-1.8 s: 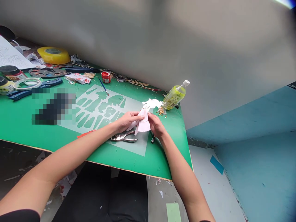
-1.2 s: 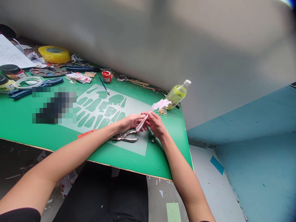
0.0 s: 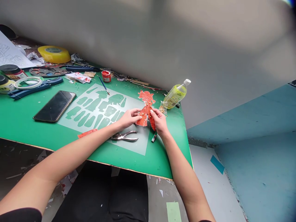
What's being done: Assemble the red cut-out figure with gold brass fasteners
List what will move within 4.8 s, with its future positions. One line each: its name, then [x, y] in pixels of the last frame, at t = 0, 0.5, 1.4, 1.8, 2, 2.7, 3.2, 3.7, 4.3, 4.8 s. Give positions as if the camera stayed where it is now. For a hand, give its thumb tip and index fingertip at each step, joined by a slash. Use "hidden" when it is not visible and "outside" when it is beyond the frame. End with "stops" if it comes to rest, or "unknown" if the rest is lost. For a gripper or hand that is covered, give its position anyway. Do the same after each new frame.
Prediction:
right hand: [149, 110]/[148, 110] [149, 110]/[148, 110] [148, 111]/[148, 109] [148, 111]/[148, 109] [148, 111]/[148, 109] [146, 113]/[146, 110] [145, 114]/[147, 110] [146, 113]/[147, 110] [148, 111]/[146, 110] [148, 111]/[148, 111]

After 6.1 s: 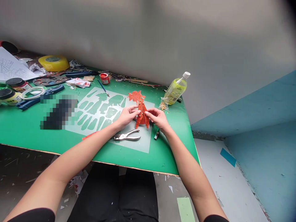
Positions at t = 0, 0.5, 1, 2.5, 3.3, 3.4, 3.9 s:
red cut-out figure: [141, 108] [144, 108] [146, 107] [144, 111] [148, 106] [148, 106] [143, 113]
left hand: [143, 111]/[142, 107] [144, 114]/[146, 110] [146, 121]/[145, 110] [140, 109]/[141, 106] [142, 113]/[141, 108] [141, 111]/[140, 107] [131, 112]/[133, 106]
right hand: [144, 112]/[146, 113] [144, 112]/[145, 112] [146, 110]/[148, 113] [149, 114]/[147, 115] [152, 109]/[150, 110] [152, 109]/[150, 110] [153, 113]/[152, 109]

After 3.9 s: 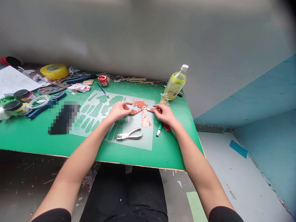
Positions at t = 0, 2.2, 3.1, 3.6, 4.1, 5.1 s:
metal hole punch pliers: [129, 134] [129, 134] [117, 123] [112, 123] stops
left hand: [132, 111]/[133, 105] outside/[130, 214] [115, 126]/[115, 125] [105, 122]/[98, 117] [78, 113]/[64, 111] [89, 106]/[77, 99]
right hand: [154, 111]/[152, 107] [163, 100]/[156, 106] [162, 100]/[156, 107] [162, 100]/[156, 106] [161, 99]/[155, 106] [160, 101]/[155, 107]

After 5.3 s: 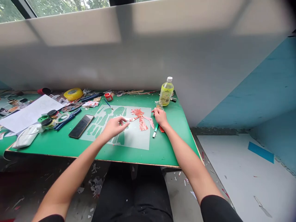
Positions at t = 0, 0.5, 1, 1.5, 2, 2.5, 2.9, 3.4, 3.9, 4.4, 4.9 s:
red cut-out leg piece: [100, 145] [100, 145] [100, 145] [100, 145] [100, 145] [100, 145] [98, 147] [98, 148] [101, 146] [137, 120] [143, 123]
red cut-out leg piece: [161, 129] [161, 129] [161, 129] [161, 128] [158, 132] [152, 139] [149, 139] [147, 144] [148, 142] [146, 136] [144, 133]
green craft knife: [156, 129] [156, 129] [156, 129] [156, 129] [156, 129] [151, 133] [149, 134] [146, 135] [144, 137] [158, 129] [164, 127]
left hand: [129, 123]/[125, 122] [143, 131]/[138, 127] [142, 116]/[141, 117] [144, 121]/[144, 118] [125, 134]/[122, 131] [103, 144]/[98, 143] [103, 145]/[96, 146] [102, 146]/[97, 147] [104, 145]/[101, 145] [139, 116]/[136, 122] [143, 119]/[142, 124]
right hand: [155, 108]/[152, 113] [155, 108]/[152, 113] [166, 102]/[160, 106] [157, 129]/[161, 122] [156, 127]/[161, 128] [154, 141]/[154, 134] [147, 142]/[152, 130] [148, 146]/[151, 132] [148, 142]/[151, 139] [144, 133]/[149, 139] [148, 134]/[144, 134]

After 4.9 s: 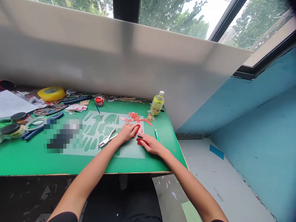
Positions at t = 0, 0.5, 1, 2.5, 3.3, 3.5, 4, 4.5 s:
red cut-out leg piece: [137, 130] [137, 128] [132, 125] [130, 141] [132, 146] [132, 144] stops
red cut-out leg piece: [140, 141] [150, 130] [148, 120] [143, 148] [140, 151] [143, 144] stops
green craft knife: [157, 135] [156, 145] [165, 139] stops
left hand: [137, 127]/[136, 131] [137, 129]/[135, 132] [133, 124]/[131, 130] [125, 143]/[129, 139] [128, 154]/[132, 146] [128, 152]/[132, 145] [129, 152]/[133, 141] [129, 146]/[130, 139]
right hand: [142, 142]/[138, 141] [152, 129]/[153, 135] [148, 117]/[151, 124] [145, 149]/[145, 141] [141, 154]/[140, 148] [141, 149]/[140, 145] [142, 147]/[139, 142] [142, 147]/[139, 142]

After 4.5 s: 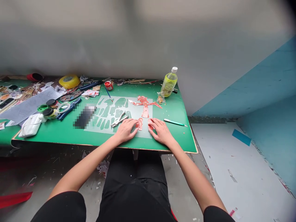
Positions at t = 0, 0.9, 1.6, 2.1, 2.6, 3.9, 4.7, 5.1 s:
red cut-out leg piece: [140, 124] [138, 123] [137, 120] [137, 121] [142, 115] [140, 118] stops
red cut-out leg piece: [151, 126] [152, 127] [151, 125] [151, 125] [151, 125] [150, 126] [149, 112] [145, 115]
left hand: [137, 128]/[139, 122] [138, 126]/[137, 123] [141, 121]/[138, 117] [140, 117]/[139, 116] [145, 114]/[143, 113] [143, 113]/[142, 115] [141, 109]/[141, 111] [142, 110]/[143, 111]
right hand: [150, 129]/[148, 125] [151, 129]/[149, 124] [140, 113]/[147, 105] [138, 109]/[143, 111] [143, 105]/[143, 108] [149, 127]/[154, 124] [147, 111]/[149, 112] [143, 113]/[145, 115]

